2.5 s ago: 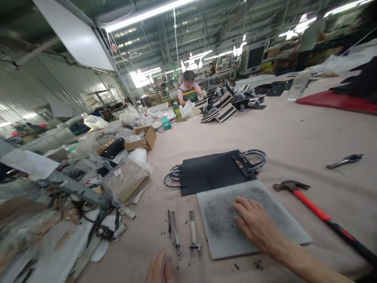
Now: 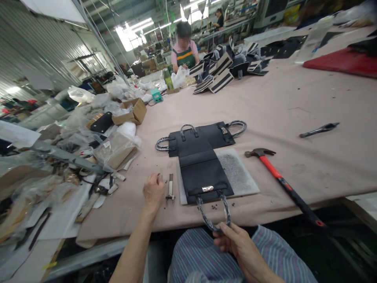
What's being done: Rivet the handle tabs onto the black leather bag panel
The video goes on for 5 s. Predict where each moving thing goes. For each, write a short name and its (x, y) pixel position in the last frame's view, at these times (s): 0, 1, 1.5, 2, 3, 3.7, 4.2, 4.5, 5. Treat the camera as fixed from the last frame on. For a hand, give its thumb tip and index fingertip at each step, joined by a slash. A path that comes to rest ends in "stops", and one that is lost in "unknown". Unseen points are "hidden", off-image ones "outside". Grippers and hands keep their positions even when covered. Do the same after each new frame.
wide two-prong metal punch: (171, 189) (171, 189) (171, 186) (168, 187) (177, 194) (178, 196) (180, 196) (181, 194) (187, 189)
left hand: (159, 177)/(161, 174) (156, 187)/(154, 192) (174, 190)/(170, 191) (172, 182)/(169, 183) (185, 194)/(185, 190) (186, 195)/(186, 191) (187, 195)/(187, 191) (188, 194)/(189, 191) (191, 192)/(193, 188)
right hand: (219, 222)/(215, 227) (220, 216)/(221, 222) (220, 214)/(221, 221) (221, 212)/(221, 220) (220, 210)/(221, 222) (221, 211)/(221, 221) (221, 210)/(221, 223) (220, 209)/(221, 221) (270, 189)/(273, 184)

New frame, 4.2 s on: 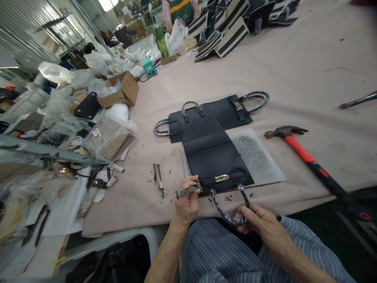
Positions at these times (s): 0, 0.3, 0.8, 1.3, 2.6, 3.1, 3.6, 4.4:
red and black claw hammer: (310, 162) (310, 162) (310, 162) (325, 170) hidden (292, 163) (361, 165) (350, 164)
wide two-prong metal punch: (188, 190) (190, 188) (196, 182) (199, 177) (200, 178) hidden hidden (201, 193)
left hand: (197, 189)/(197, 185) (199, 188)/(200, 184) (202, 185)/(204, 182) (201, 186)/(205, 181) (202, 186)/(205, 180) (213, 171)/(211, 163) unknown
right hand: (240, 205)/(238, 216) (240, 205)/(237, 214) (307, 179)/(306, 170) (303, 157)/(304, 167) unknown

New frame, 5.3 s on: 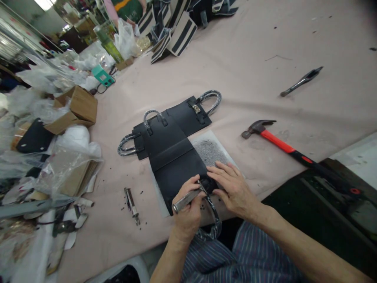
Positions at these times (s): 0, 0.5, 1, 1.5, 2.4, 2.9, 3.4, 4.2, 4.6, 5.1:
red and black claw hammer: (293, 153) (293, 153) (293, 153) (293, 153) (293, 153) (293, 153) (283, 151) (288, 189) (326, 192) (267, 156)
wide two-prong metal punch: (187, 200) (186, 200) (189, 202) (191, 202) (193, 196) (200, 189) (200, 186) stops
left hand: (200, 192)/(201, 188) (199, 191)/(200, 187) (202, 192)/(203, 188) (200, 191)/(202, 187) (201, 188)/(205, 187) stops
right hand: (217, 187)/(207, 175) (218, 187)/(207, 175) (217, 188)/(207, 175) (218, 187)/(207, 175) (217, 187)/(207, 175) (232, 174)/(227, 163) (280, 151)/(292, 157) (311, 254)/(319, 244) (336, 261)/(338, 256) (264, 161)/(272, 173)

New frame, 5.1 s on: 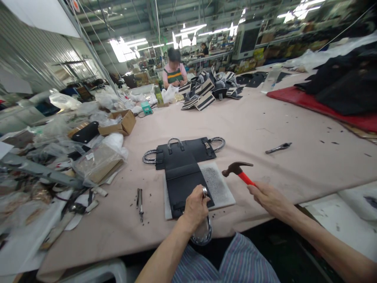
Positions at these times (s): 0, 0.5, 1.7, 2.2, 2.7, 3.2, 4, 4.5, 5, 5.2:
red and black claw hammer: (252, 186) (257, 192) stops
wide two-prong metal punch: (205, 193) (203, 194) (149, 196) stops
narrow flat metal punch: (141, 204) (141, 204) (141, 204) (141, 204) (141, 204) (141, 204) (132, 208) (127, 218) (130, 222) (133, 218)
left hand: (206, 198)/(208, 196) (207, 197)/(209, 195) (180, 208)/(182, 208) (174, 212)/(181, 213) (174, 217)/(183, 210) (138, 198)/(138, 199) (133, 208)/(132, 210) (137, 214)/(131, 212) (138, 219)/(137, 216) (141, 218)/(138, 217)
right hand: (248, 186)/(254, 196) (212, 200)/(209, 185) (205, 199)/(203, 201) (208, 202)/(206, 205) (215, 203)/(203, 203) (210, 200)/(203, 194) stops

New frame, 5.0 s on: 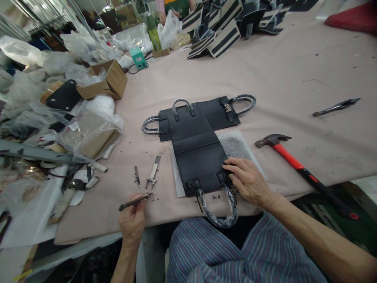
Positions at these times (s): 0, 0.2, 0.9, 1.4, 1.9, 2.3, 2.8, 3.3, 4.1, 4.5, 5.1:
narrow flat metal punch: (134, 202) (138, 197) (152, 201) (160, 197) (167, 203) (169, 182) (176, 185) (187, 181) (190, 181) (195, 179) (202, 178)
left hand: (144, 199)/(142, 195) (146, 197)/(144, 195) (152, 205)/(152, 200) (174, 195)/(168, 194) (174, 204)/(175, 200) (180, 181)/(179, 179) (182, 184)/(183, 177) (199, 181)/(197, 177) (201, 181)/(200, 176) (203, 180)/(203, 175) (205, 181)/(208, 176)
right hand: (231, 175)/(222, 168) (231, 175)/(222, 168) (231, 175)/(222, 168) (231, 175)/(222, 167) (231, 175)/(223, 168) (231, 174)/(223, 168) (231, 174)/(223, 168) (231, 174)/(223, 167) (231, 174)/(223, 167) (231, 174)/(222, 167) (283, 161)/(285, 155)

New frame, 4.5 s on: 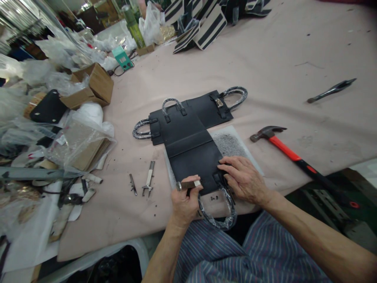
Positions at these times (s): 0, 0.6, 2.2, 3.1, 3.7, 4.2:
red and black claw hammer: (296, 160) (295, 156) hidden (285, 160) stops
narrow flat metal punch: (189, 185) (196, 182) (199, 181) (191, 184) (186, 187) (184, 188)
left hand: (199, 184)/(198, 179) (201, 185)/(203, 180) (201, 186)/(204, 184) (199, 185)/(200, 182) (197, 188)/(198, 184) (195, 184)/(193, 182)
right hand: (227, 175)/(217, 168) (279, 155)/(281, 149) unknown

